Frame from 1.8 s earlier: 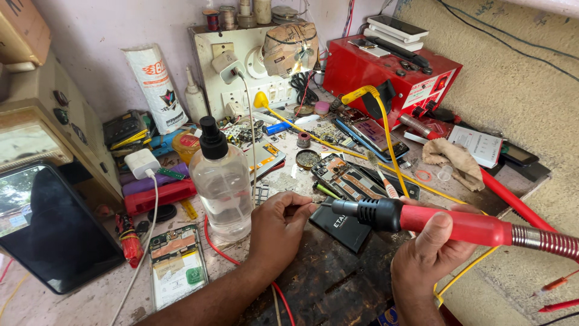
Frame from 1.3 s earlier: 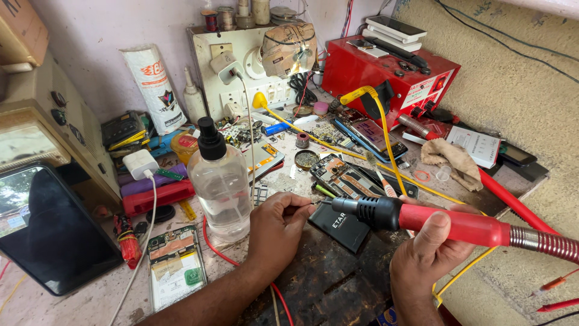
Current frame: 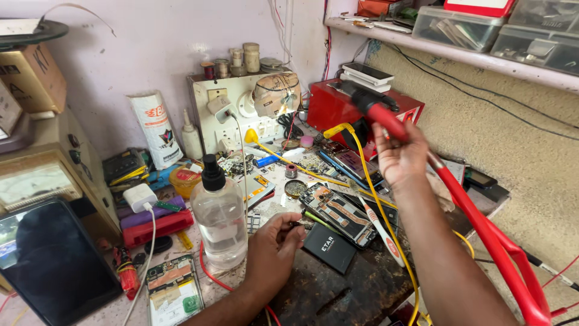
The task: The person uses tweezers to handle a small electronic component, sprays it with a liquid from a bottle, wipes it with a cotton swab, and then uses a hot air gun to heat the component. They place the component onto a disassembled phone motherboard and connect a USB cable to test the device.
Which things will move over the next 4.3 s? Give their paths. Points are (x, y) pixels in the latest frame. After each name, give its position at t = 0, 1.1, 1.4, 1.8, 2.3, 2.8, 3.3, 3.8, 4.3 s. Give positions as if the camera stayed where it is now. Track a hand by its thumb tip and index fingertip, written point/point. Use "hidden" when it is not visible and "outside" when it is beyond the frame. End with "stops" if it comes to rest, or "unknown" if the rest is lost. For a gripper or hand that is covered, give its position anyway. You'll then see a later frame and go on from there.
red hot air gun: (382, 116) (360, 127) (358, 139) stops
small charging port circuit board: (299, 224) (302, 224) (303, 224) (303, 227) (304, 230) (314, 236) (326, 245) (343, 256) (378, 280)
disassembled phone with copper flex cables: (339, 214) (339, 214) (339, 214) (339, 214) (339, 214) (335, 215) (331, 267) (301, 281) (295, 270)
white and orange toothbrush: (382, 233) (382, 233) (382, 221) (382, 208) (382, 196) (391, 214) stops
left hand: (300, 228)/(302, 221) (295, 228)/(297, 226) (298, 230)/(300, 225) (297, 232)/(304, 222) (304, 233)/(304, 230) (302, 231)/(304, 235) (303, 222)/(309, 218) (344, 264)/(342, 253) (370, 295)/(366, 274)
right hand: (408, 123)/(399, 126) (371, 154)/(364, 128) (374, 202)/(370, 188) (386, 232)/(380, 218) (386, 214)/(385, 203) (355, 250)/(362, 202) (352, 308)/(366, 245) outside/(345, 275) (400, 293)/(397, 262)

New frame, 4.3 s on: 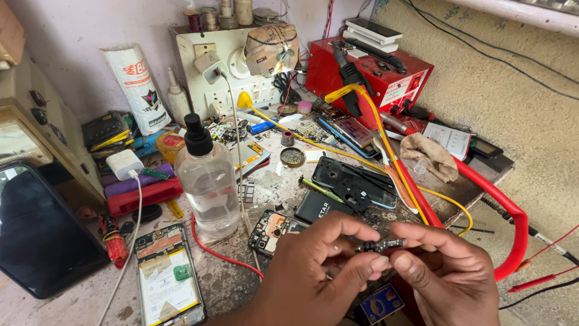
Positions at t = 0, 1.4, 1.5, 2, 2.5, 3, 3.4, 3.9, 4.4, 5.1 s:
small charging port circuit board: (380, 245) (379, 238) (377, 239) (378, 245) (374, 240) (361, 259) (365, 251) (356, 260) stops
disassembled phone with copper flex cables: (294, 241) (294, 241) (294, 241) (294, 241) (294, 241) (304, 248) (304, 248) stops
left hand: (372, 261)/(369, 240) (373, 250)/(380, 225) (376, 255)/(377, 226) (374, 258)/(375, 234) (357, 263)/(368, 252) (336, 253)/(336, 247) (337, 257)/(335, 250) (336, 257)/(337, 245) (337, 255)/(338, 245) (354, 295)/(337, 265)
right hand: (401, 259)/(400, 227) (406, 249)/(404, 225) (406, 251)/(405, 229) (406, 257)/(404, 232) (390, 246)/(380, 230) (375, 254)/(368, 243) (381, 247)/(376, 234) (363, 285)/(356, 270) (363, 283)/(355, 267) (363, 261)/(360, 242)

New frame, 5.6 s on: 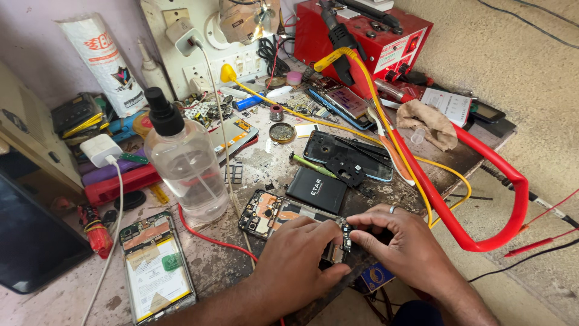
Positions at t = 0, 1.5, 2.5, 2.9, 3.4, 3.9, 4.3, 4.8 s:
left hand: (345, 274)/(334, 244) (346, 276)/(344, 252) (347, 280)/(339, 256) stops
right hand: (354, 238)/(351, 221) (368, 244)/(353, 227) (359, 239)/(349, 221) (357, 239)/(345, 227) (357, 240)/(343, 227) (362, 244)/(343, 228) (353, 241)/(345, 225) (360, 241)/(344, 226)

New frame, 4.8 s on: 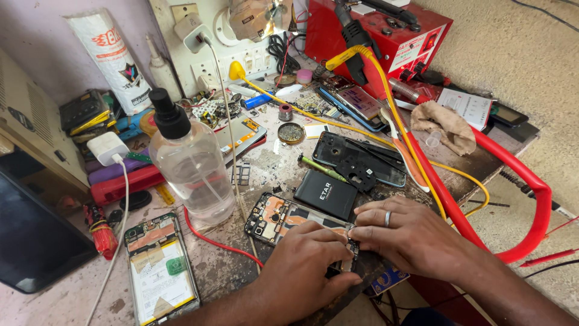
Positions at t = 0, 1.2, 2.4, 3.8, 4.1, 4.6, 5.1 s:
left hand: (355, 286)/(346, 265) (344, 246)/(343, 242) (345, 239)/(346, 233) stops
right hand: (369, 249)/(353, 233) (365, 258)/(355, 240) (361, 261)/(357, 245) (365, 260)/(357, 246) (365, 262)/(359, 248) (366, 260)/(359, 246) (366, 265)/(358, 246)

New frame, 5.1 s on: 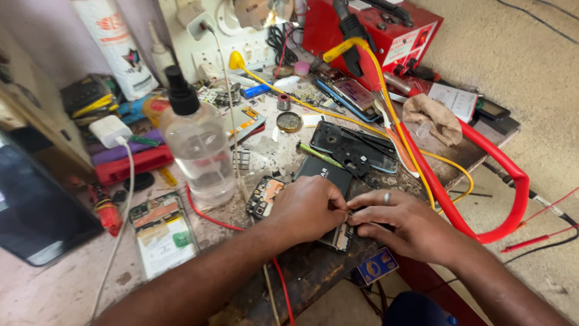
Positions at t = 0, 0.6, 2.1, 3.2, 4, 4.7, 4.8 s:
small charging port circuit board: (350, 229) (353, 227) (365, 208) (347, 247) (347, 262) hidden hidden
disassembled phone with copper flex cables: (300, 215) (311, 220) (317, 186) (306, 203) (314, 215) (299, 212) (304, 220)
left hand: (340, 217)/(341, 214) (307, 169)/(309, 164) (296, 189)/(295, 176) (303, 204)/(297, 172) (302, 203)/(302, 199) (281, 180)/(276, 176) (272, 173)/(248, 156)
right hand: (360, 240)/(353, 223) (336, 254)/(351, 197) (367, 207)/(360, 183) (341, 199)/(335, 193) (314, 192)/(307, 184) (304, 248)/(326, 180) (305, 252)/(329, 187)

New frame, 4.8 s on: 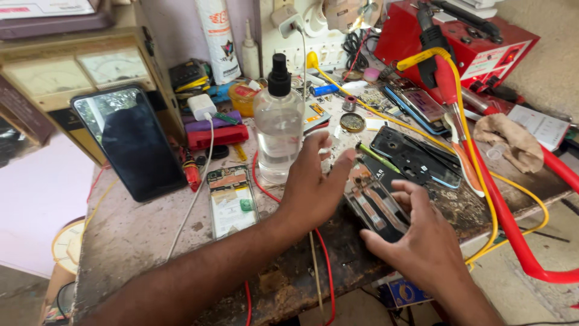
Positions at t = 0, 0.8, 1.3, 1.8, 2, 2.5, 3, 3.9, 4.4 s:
beige USB charging cable: (316, 267) (316, 266) (321, 277) (358, 228) (379, 278) (460, 216) (463, 216) (437, 271) (447, 302)
left hand: (352, 152)/(330, 134) (300, 212)/(328, 207) (307, 266)/(297, 256) (362, 319)/(377, 298) (378, 275)/(359, 256) (402, 277)/(404, 168) (389, 307)/(384, 296) (364, 277)/(358, 240) (386, 274)/(405, 215)
right hand: (362, 234)/(397, 179) (336, 302)/(348, 302) (335, 312)/(335, 297) (367, 307)/(365, 288) (377, 311)/(368, 291) (444, 287)/(434, 269) (447, 259)/(440, 245) (507, 270)/(500, 256) (472, 280)/(466, 266)

